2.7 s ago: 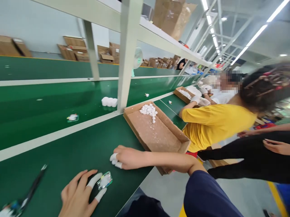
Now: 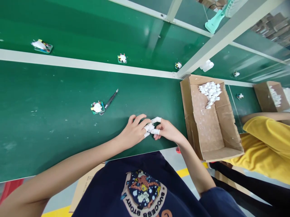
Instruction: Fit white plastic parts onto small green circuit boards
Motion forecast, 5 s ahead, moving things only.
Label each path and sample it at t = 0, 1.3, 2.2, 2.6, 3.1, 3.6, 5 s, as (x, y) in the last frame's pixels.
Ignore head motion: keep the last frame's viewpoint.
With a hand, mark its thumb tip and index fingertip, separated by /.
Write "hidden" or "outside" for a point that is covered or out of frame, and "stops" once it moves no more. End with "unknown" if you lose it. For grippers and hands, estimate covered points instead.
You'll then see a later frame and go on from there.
left hand: (146, 130)/(148, 128) (147, 130)/(149, 125) (147, 130)/(148, 123) (148, 131)/(148, 124) (147, 132)/(149, 125) (146, 131)/(148, 127) (154, 133)/(149, 128)
right hand: (150, 131)/(151, 125) (154, 126)/(151, 123) (155, 136)/(149, 130) (153, 134)/(151, 130) (150, 131)/(152, 129) (151, 136)/(151, 123) (155, 131)/(149, 125)

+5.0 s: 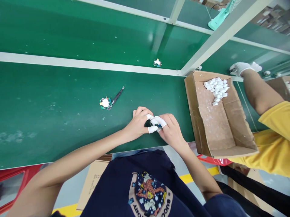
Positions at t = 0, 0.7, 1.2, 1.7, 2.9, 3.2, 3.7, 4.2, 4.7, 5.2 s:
right hand: (159, 124)/(153, 118) (155, 121)/(150, 115) (164, 122)/(156, 115) (159, 119)/(154, 114) (159, 124)/(159, 116) (159, 124)/(158, 114) (164, 148)/(158, 122) (178, 141)/(172, 128) (158, 123)/(161, 120) (159, 123)/(160, 115)

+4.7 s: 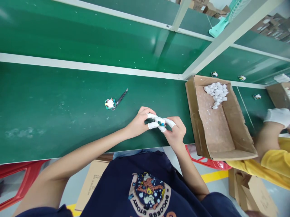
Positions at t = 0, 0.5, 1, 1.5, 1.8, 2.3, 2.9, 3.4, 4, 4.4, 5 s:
small green circuit board: (161, 124) (161, 123) (159, 123) (162, 124) (163, 124) (158, 121) (161, 84) (161, 54) (181, 62) stops
small white plastic cap: (160, 121) (160, 121) (161, 121) (161, 122) (161, 121) (158, 118) (162, 83) (161, 52) (181, 61) stops
small green circuit board: (111, 104) (111, 104) (111, 104) (111, 104) (111, 104) (111, 104) (111, 104) (111, 104) (108, 102) (141, 115) (151, 122)
left hand: (159, 125)/(158, 122) (159, 124)/(157, 122) (159, 125)/(155, 121) (159, 122)/(157, 123) (157, 121)/(158, 122) (155, 116)/(158, 113) (148, 106)/(149, 102) (147, 109)/(149, 108) (107, 103)/(108, 96) (140, 119)/(141, 110) (148, 123)/(149, 115)
right hand: (160, 124)/(162, 121) (161, 124)/(161, 116) (160, 124)/(156, 116) (161, 125)/(163, 115) (160, 125)/(169, 113) (161, 122)/(165, 116) (156, 89)/(157, 82) (155, 62)/(159, 59) (213, 106)/(212, 105) (211, 108)/(213, 106) (214, 107)/(215, 105)

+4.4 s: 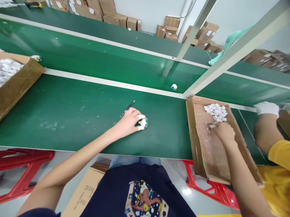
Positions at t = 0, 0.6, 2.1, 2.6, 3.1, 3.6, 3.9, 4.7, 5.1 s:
small green circuit board: (143, 123) (151, 130) stops
small white plastic cap: hidden (213, 126) (153, 132) stops
left hand: (143, 126)/(145, 119) (149, 132)/(151, 125) (152, 133)/(152, 132) (151, 135)/(152, 129) (151, 134)/(152, 129) stops
right hand: (213, 126)/(215, 125) (216, 126)/(217, 124) (154, 128)/(155, 130) (153, 129)/(155, 130) (153, 133)/(155, 130) (151, 135)/(154, 130) (152, 134)/(156, 134) (153, 131)/(153, 130) (152, 131)/(153, 129)

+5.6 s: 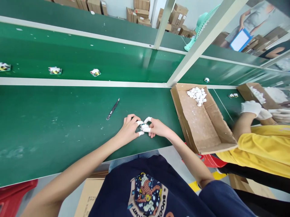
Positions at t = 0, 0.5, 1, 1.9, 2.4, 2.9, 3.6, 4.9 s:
white plastic charger shell: hidden hidden hidden (190, 126) (190, 126) (162, 116) (137, 113) (137, 119)
left hand: (142, 131)/(143, 124) (141, 127)/(142, 122) (139, 126)/(140, 120) (165, 129)/(164, 105) (167, 142)/(170, 120) (159, 121)/(159, 116) (141, 127)/(139, 120) (120, 99)/(121, 91)
right hand: (144, 130)/(145, 125) (144, 127)/(144, 124) (147, 125)/(146, 123) (161, 127)/(161, 125) (222, 110)/(223, 107) (148, 132)/(148, 121) (148, 128)/(146, 125) (161, 118)/(152, 109)

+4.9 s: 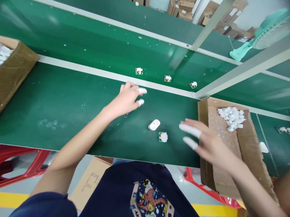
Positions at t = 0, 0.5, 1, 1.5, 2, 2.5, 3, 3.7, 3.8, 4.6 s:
small green circuit board: (163, 137) (163, 137) (165, 139) (167, 138) (168, 136) (184, 143) (197, 143) (182, 134) (180, 135) (182, 149)
small white plastic cap: (164, 137) (164, 137) (166, 138) (167, 136) (170, 136) (189, 142) (200, 141) (184, 135) (182, 136) (191, 153)
white plastic charger shell: (154, 125) (154, 125) (154, 125) (156, 126) (155, 129) (157, 131) (155, 129) (155, 141) (154, 141) (161, 139)
small green circuit board: (168, 79) (173, 80) (172, 110) stops
small green circuit board: (139, 71) (148, 74) (151, 107) (150, 105) stops
left hand: (143, 99)/(147, 91) (148, 82)/(148, 80) (145, 125)/(160, 115) (158, 137)/(161, 121) (159, 143)/(159, 126) (158, 139)/(162, 128) (159, 135)/(163, 124) (160, 146)/(160, 140) (158, 143)/(161, 139) (161, 146)/(168, 130)
right hand: (183, 134)/(176, 121) (171, 84)/(170, 82) (175, 135)/(167, 135) (171, 139)/(164, 135) (168, 138)/(167, 130) (182, 146)/(180, 132) (188, 145)/(184, 127) (172, 140)/(175, 125) (171, 141)/(175, 125) (183, 161)/(193, 143)

